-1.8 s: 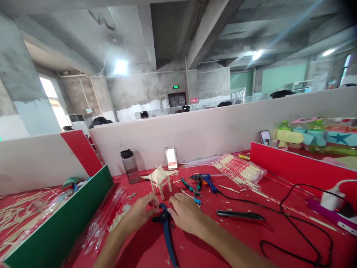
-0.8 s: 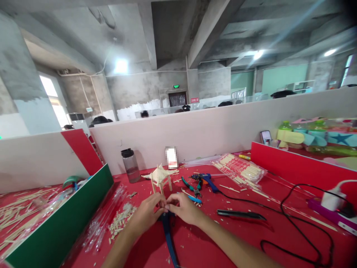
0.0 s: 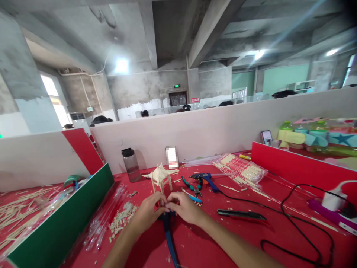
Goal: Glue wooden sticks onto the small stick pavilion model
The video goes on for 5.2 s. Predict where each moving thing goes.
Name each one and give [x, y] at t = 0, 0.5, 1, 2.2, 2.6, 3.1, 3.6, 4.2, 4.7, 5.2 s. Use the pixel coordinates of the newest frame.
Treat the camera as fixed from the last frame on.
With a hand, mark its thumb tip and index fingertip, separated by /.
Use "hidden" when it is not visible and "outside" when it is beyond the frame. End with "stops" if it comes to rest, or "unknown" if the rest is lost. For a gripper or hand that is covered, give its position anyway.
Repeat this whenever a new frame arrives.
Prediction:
blue hot glue gun: [207, 177] [207, 177] [207, 177] [207, 177] [207, 177] [207, 177] [207, 177] [202, 176] [200, 170] [198, 162]
left hand: [165, 208]/[165, 206] [166, 205]/[166, 206] [166, 204]/[166, 206] [166, 203]/[166, 205] [166, 202]/[167, 204] [157, 196]/[157, 199] [157, 192]/[155, 195] stops
right hand: [167, 205]/[167, 209] [168, 203]/[167, 207] [168, 203]/[167, 205] [168, 202]/[168, 204] [168, 200]/[168, 204] [180, 190]/[178, 190] [186, 196]/[184, 193] [202, 179]/[204, 176] unknown

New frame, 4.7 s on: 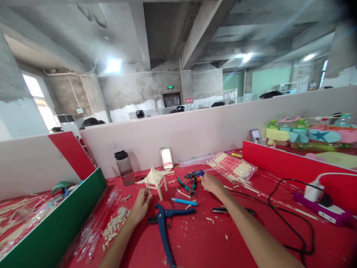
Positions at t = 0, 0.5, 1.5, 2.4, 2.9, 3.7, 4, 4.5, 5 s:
blue hot glue gun: [194, 170] [191, 163] [181, 179] [179, 180] [180, 179] stops

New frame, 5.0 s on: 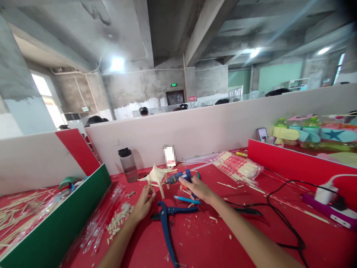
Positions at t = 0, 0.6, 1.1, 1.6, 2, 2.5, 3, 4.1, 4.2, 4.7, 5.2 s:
blue hot glue gun: [185, 176] [191, 170] [200, 178] [202, 177] stops
left hand: [156, 192]/[154, 195] [155, 192]/[154, 196] [156, 192]/[154, 196] [148, 192]/[147, 194] [157, 192]/[155, 195] [165, 193]/[164, 196] [168, 191]/[167, 195] [169, 192]/[168, 195] [169, 192]/[169, 195] [159, 188]/[159, 192] [155, 187]/[153, 184]
right hand: [179, 176]/[182, 189] [189, 185]/[191, 180] [202, 184]/[203, 182] [203, 179]/[207, 173] [173, 190]/[171, 190] [168, 194]/[167, 195] [170, 192]/[168, 193] [170, 194]/[168, 195] [170, 193]/[168, 195] [174, 190]/[173, 193] [175, 189]/[175, 193]

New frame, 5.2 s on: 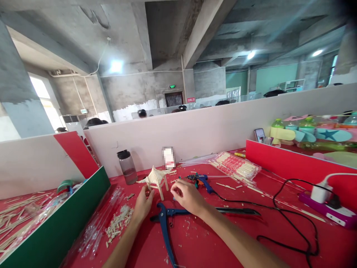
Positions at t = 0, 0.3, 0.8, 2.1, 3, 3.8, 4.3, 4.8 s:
wooden stick pavilion model: [155, 177] [156, 178] [161, 181] stops
left hand: [154, 189]/[153, 186] [154, 190]/[154, 193] [158, 192]/[160, 193] stops

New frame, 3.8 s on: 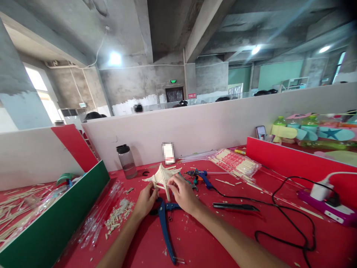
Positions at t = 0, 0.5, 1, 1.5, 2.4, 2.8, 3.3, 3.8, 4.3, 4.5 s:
wooden stick pavilion model: [162, 176] [162, 176] [162, 176] [163, 176] [161, 175] [161, 175] [161, 175] [160, 174] [155, 174] [155, 173]
short wooden stick: [161, 187] [160, 187] [161, 188] [160, 187] hidden hidden hidden hidden [154, 183] [155, 183]
left hand: [159, 187]/[160, 188] [159, 187]/[160, 189] [159, 187]/[160, 189] [159, 187]/[160, 189] [156, 184]/[156, 190] [154, 185]/[157, 189] [154, 185]/[156, 191] [154, 185]/[155, 188] [153, 185]/[154, 189] [149, 189]/[150, 190]
right hand: [170, 185]/[169, 188] [170, 186]/[169, 188] [173, 187]/[168, 189] [175, 183]/[174, 183] [173, 187]/[177, 188] [176, 185]/[180, 187] [175, 185]/[180, 187] [174, 184]/[179, 185] [178, 177]/[178, 179] [178, 179]/[178, 181]

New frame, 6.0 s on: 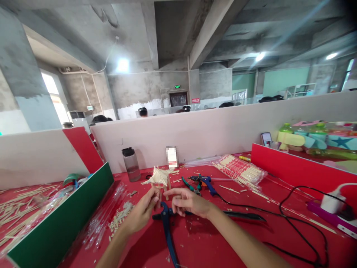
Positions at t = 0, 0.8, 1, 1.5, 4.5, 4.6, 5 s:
smartphone with bright screen: [172, 157] [172, 157] [172, 157] [172, 157] [184, 204] [181, 212] [166, 219]
left hand: [159, 196]/[159, 204] [143, 194]/[142, 195] [148, 194]/[150, 191] [157, 197]/[160, 197] unknown
right hand: [173, 202]/[165, 198] [179, 182]/[185, 186] [179, 187]/[182, 184] [183, 189]/[185, 189] [187, 191]/[182, 196] [178, 199]/[178, 200] [172, 205]/[167, 205]

